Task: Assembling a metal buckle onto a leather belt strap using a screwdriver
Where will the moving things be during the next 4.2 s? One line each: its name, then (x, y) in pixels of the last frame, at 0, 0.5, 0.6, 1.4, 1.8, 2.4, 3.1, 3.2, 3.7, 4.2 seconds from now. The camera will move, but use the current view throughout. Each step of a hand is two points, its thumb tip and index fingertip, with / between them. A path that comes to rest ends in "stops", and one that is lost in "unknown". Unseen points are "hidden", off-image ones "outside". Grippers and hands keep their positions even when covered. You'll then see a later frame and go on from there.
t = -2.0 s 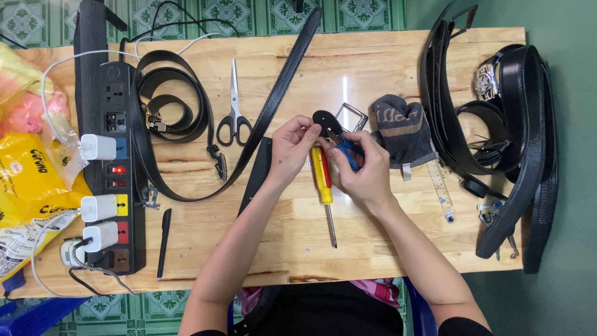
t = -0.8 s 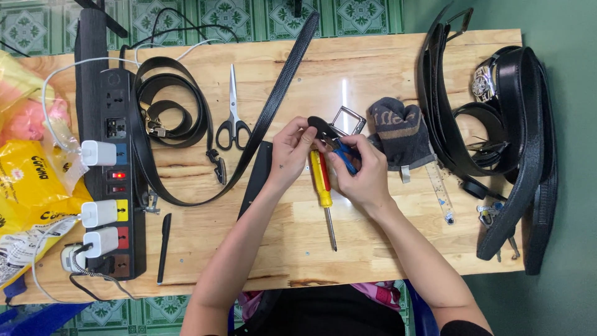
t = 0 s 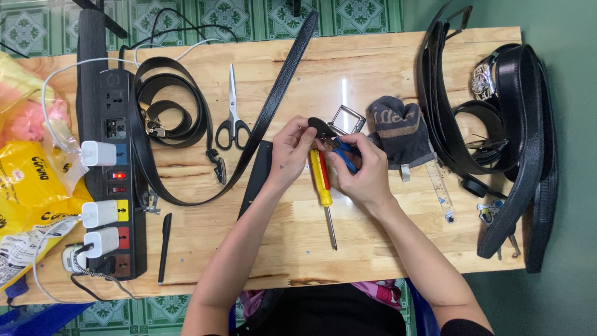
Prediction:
small black oval leather piece: (322, 129) (322, 127) (322, 128) (322, 127) (322, 129) (320, 130) (319, 127) (316, 126) (316, 142) (318, 139)
left hand: (313, 126)/(320, 126) (315, 128)/(321, 130) (314, 128)/(320, 130) (313, 127)/(319, 129) (313, 126)/(320, 126) (309, 124)/(311, 121) (306, 122)/(306, 114) (307, 122)/(306, 113) (317, 134)/(319, 126) (322, 135)/(321, 125)

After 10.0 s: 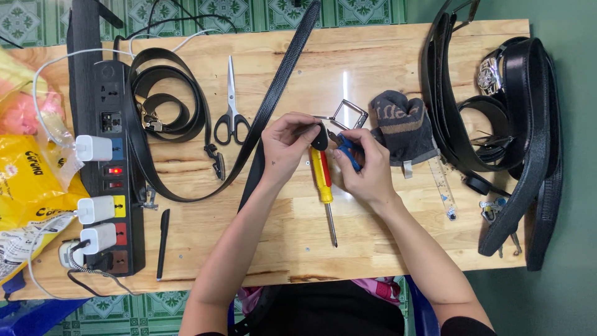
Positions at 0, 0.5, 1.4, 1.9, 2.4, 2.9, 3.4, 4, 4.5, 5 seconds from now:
right hand: (336, 150)/(341, 135) (334, 150)/(342, 135) (336, 151)/(344, 137) (336, 150)/(344, 138) (338, 149)/(347, 133) (336, 151)/(342, 138) (334, 149)/(343, 133) (331, 145)/(334, 127) stops

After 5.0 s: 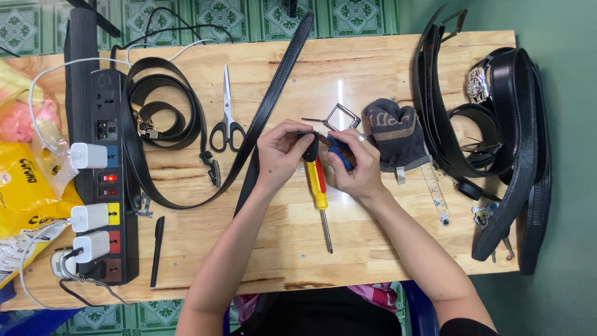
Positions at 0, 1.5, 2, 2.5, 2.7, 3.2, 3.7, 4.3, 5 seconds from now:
small black oval leather piece: (311, 144) (302, 136) (309, 142) (306, 142) (304, 141) (303, 143) (293, 128) (307, 131) (308, 131)
left hand: (313, 134)/(312, 127) (314, 135)/(304, 122) (315, 139)/(303, 122) (317, 140)/(305, 124) (315, 139)/(305, 126) (309, 140)/(286, 134) (299, 126)/(297, 117) (318, 140)/(298, 105) (318, 146)/(295, 107)
right hand: (327, 152)/(328, 133) (324, 155)/(325, 137) (328, 151)/(329, 135) (334, 152)/(333, 139) (335, 150)/(338, 135) (338, 155)/(331, 135) (342, 152)/(339, 133) (333, 157)/(331, 140) (333, 154)/(327, 135)

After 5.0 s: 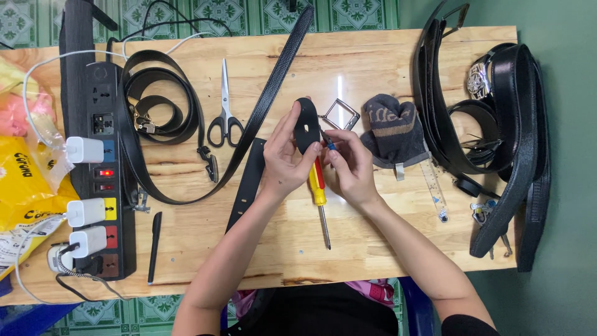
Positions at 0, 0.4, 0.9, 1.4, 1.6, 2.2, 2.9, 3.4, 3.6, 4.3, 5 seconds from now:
small black oval leather piece: (307, 127) (310, 128) (310, 129) (305, 129) (306, 128) (307, 126) (299, 125) (277, 125) (269, 128) (294, 118) (283, 121)
blue-handled cutting pliers: (332, 147) (333, 146) (335, 146) (336, 149) (337, 150) (336, 149) (339, 144) (334, 162) (333, 173) (336, 174) (338, 175)
left hand: (317, 142)/(294, 102) (320, 144)/(297, 102) (320, 143)/(297, 102) (315, 143)/(298, 101) (314, 143)/(299, 101) (312, 144)/(299, 100) (308, 140)/(294, 97) (296, 128)/(289, 119) (288, 127)/(279, 127) (291, 140)/(292, 144) (275, 114)/(275, 119)
right hand: (332, 150)/(326, 131) (334, 148)/(328, 130) (337, 147)/(331, 132) (326, 150)/(328, 132) (330, 149)/(330, 133) (329, 148)/(330, 132) (334, 146)/(337, 125) (322, 163)/(330, 149) (323, 175)/(330, 161) (204, 121)/(219, 102) (179, 139)/(193, 88)

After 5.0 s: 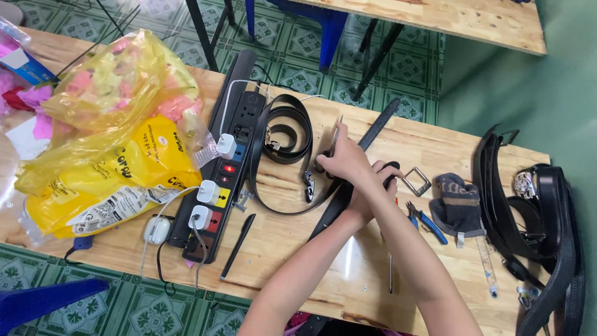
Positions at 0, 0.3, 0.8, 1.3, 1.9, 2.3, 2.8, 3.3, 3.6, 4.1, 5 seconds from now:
small black oval leather piece: (390, 171) (390, 167) (388, 174) (396, 180) (390, 177) (393, 179) (397, 182) (405, 183) (404, 180) stops
black-handled scissors: (333, 147) (347, 121) (426, 167) (429, 186) (421, 193) (420, 191) (423, 188) (412, 202) (414, 197) (414, 197) (417, 193)
left hand: (385, 164)/(383, 167) (376, 148)/(376, 161) (401, 178)/(400, 186) (400, 173)/(402, 189) (396, 178)/(387, 164) (398, 180)/(391, 174) (402, 188)/(402, 172) (408, 189)/(412, 172) (407, 186)/(409, 169) stops
right hand: (319, 159)/(337, 129) (342, 140)/(354, 101) (428, 168)/(451, 154) (447, 183)/(451, 182) (433, 188)/(433, 183) (438, 189)/(430, 182) (441, 192)/(436, 179) (433, 205)/(423, 193) (433, 203)/(426, 189) (431, 201)/(424, 187) (434, 196)/(428, 180)

